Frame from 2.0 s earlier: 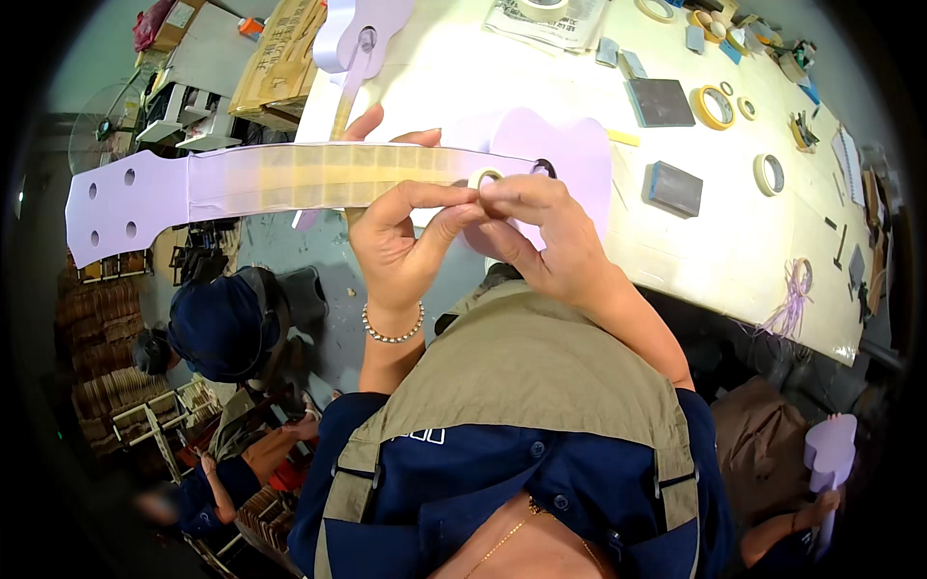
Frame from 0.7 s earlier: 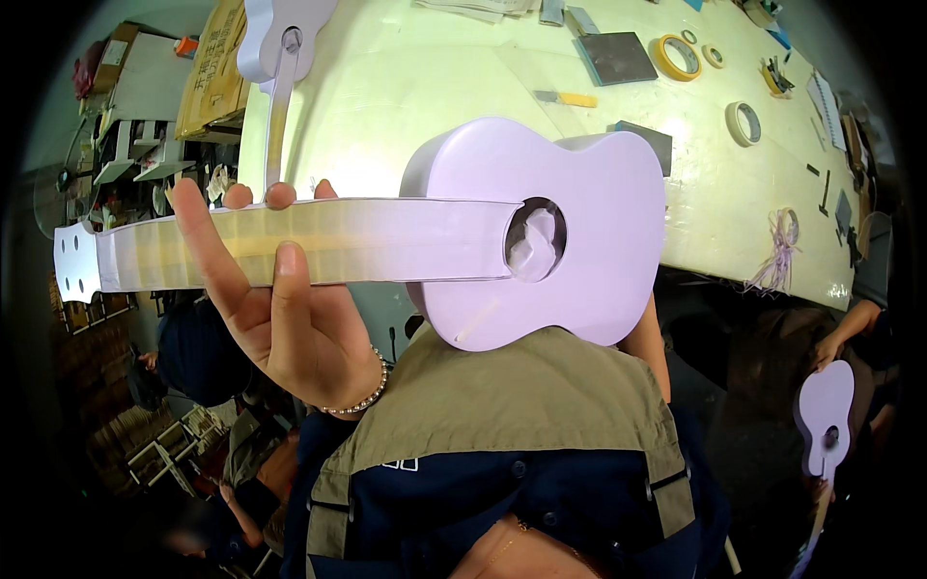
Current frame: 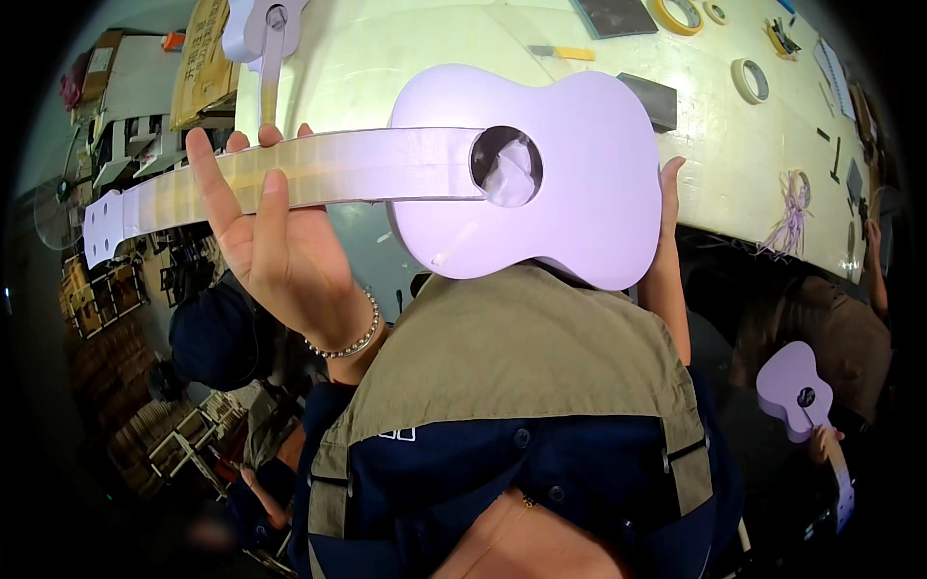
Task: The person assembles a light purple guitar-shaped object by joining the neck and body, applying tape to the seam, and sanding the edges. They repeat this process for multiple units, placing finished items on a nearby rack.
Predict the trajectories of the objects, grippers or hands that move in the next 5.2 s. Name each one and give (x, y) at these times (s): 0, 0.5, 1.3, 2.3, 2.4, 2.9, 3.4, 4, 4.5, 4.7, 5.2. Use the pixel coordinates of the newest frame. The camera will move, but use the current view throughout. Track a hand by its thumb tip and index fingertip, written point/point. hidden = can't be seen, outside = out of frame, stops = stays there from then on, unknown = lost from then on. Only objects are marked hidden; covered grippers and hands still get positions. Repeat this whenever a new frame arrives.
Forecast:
light purple ukulele with taped fretboard: (427, 165) (416, 199) (288, 38) (298, 7) (298, 8) hidden hidden (244, 37) stops
small roll of masking tape: hidden hidden (662, 131) (730, 135) stops
light purple ukulele with taped fretboard: hidden hidden hidden outside outside outside (547, 569) (604, 493) (456, 212) (413, 159) (383, 173)
left hand: (278, 174)/(207, 133) (274, 212)/(199, 202) (316, 110)/(305, 120) (290, 75)/(266, 66) (322, 70)/(310, 52) (550, 169)/(578, 153) (607, 292)/(610, 290) (623, 500)/(678, 469) (230, 108)/(267, 111) (200, 145)/(228, 141) (263, 210)/(266, 169)
right hand: (676, 154)/(626, 140) (662, 168)/(635, 147) (658, 140)/(667, 123) (710, 175)/(731, 167) (689, 205)/(697, 195) (607, 451)/(613, 456) outside (599, 468)/(630, 480) (653, 271)/(708, 283) (654, 224)/(632, 191) (617, 127)/(563, 116)

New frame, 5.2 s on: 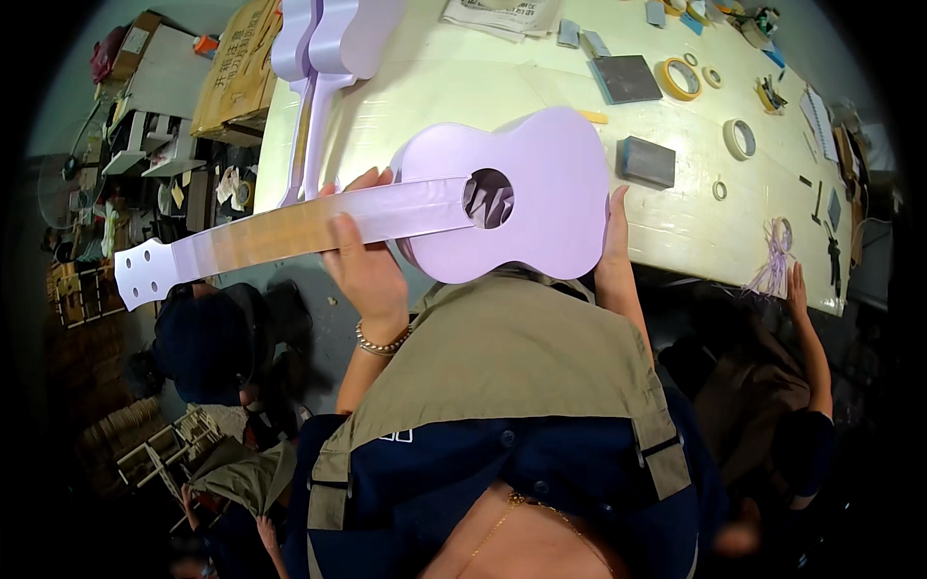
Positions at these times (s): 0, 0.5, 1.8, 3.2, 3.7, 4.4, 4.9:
light purple ukulele with taped fretboard: (427, 207) (415, 217) (402, 212) (384, 214) (378, 207) (378, 239) (388, 245)
left hand: (325, 218)/(326, 182) (330, 229)/(325, 194) (316, 249)/(294, 177) (300, 266)/(270, 191) (289, 243)/(251, 197) (275, 265)/(291, 242) (343, 258)/(354, 244)
right hand: (625, 184)/(578, 173) (618, 182)/(569, 176) (609, 190)/(573, 182) (569, 189)/(575, 157) (559, 196)/(567, 163) (530, 229)/(547, 148) (490, 269)/(461, 200)

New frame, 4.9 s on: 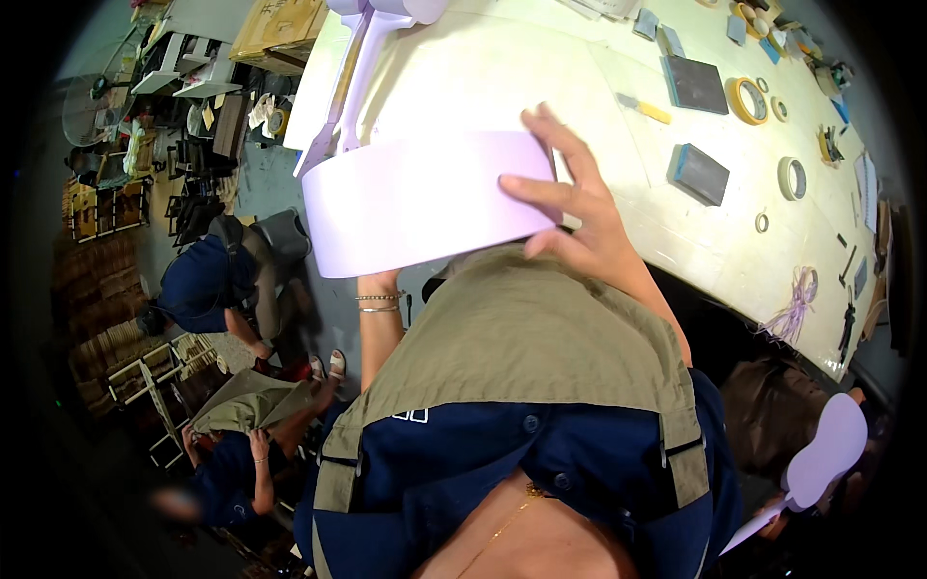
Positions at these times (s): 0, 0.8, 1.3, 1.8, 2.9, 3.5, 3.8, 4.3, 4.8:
light purple ukulele with taped fretboard: (420, 200) (421, 189) (489, 150) (415, 144) (399, 155) (416, 169) (481, 153) (511, 126) (503, 110)
left hand: (370, 203)/(384, 190) (306, 167)/(297, 146) (455, 134)/(404, 50) (318, 135)/(314, 86) (293, 168)/(304, 145) (324, 166)/(343, 132) (404, 150)/(408, 119) (359, 128)/(379, 77) (351, 117)/(354, 29)
right hand: (528, 252)/(512, 172) (567, 204)/(618, 121) (544, 214)/(610, 108) (576, 181)/(624, 112) (652, 172)/(595, 133) (607, 194)/(607, 163) (627, 203)/(626, 162) (666, 167)/(635, 144) (603, 167)/(574, 169)

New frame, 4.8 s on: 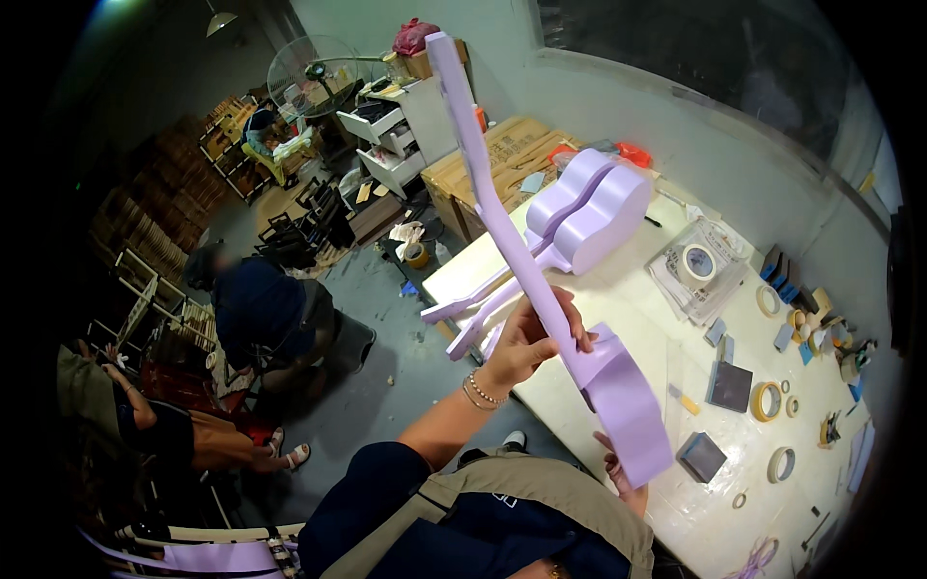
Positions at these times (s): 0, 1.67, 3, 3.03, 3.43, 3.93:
light purple ukulele with taped fretboard: (597, 369) (660, 349) (671, 348) (673, 349) (678, 357) (688, 376)
thin purple strip of masking tape: hidden hidden (613, 369) (602, 381) (552, 375) hidden
left hand: (553, 340)/(572, 288) (674, 341)/(683, 284) (554, 394)/(538, 394) (539, 400)/(523, 399) (435, 346)/(434, 347) unknown
right hand: (634, 433)/(611, 428) (620, 361)/(656, 309) (715, 273)/(703, 254) (711, 268)/(710, 254) (717, 294)/(712, 275) (746, 361)/(729, 314)

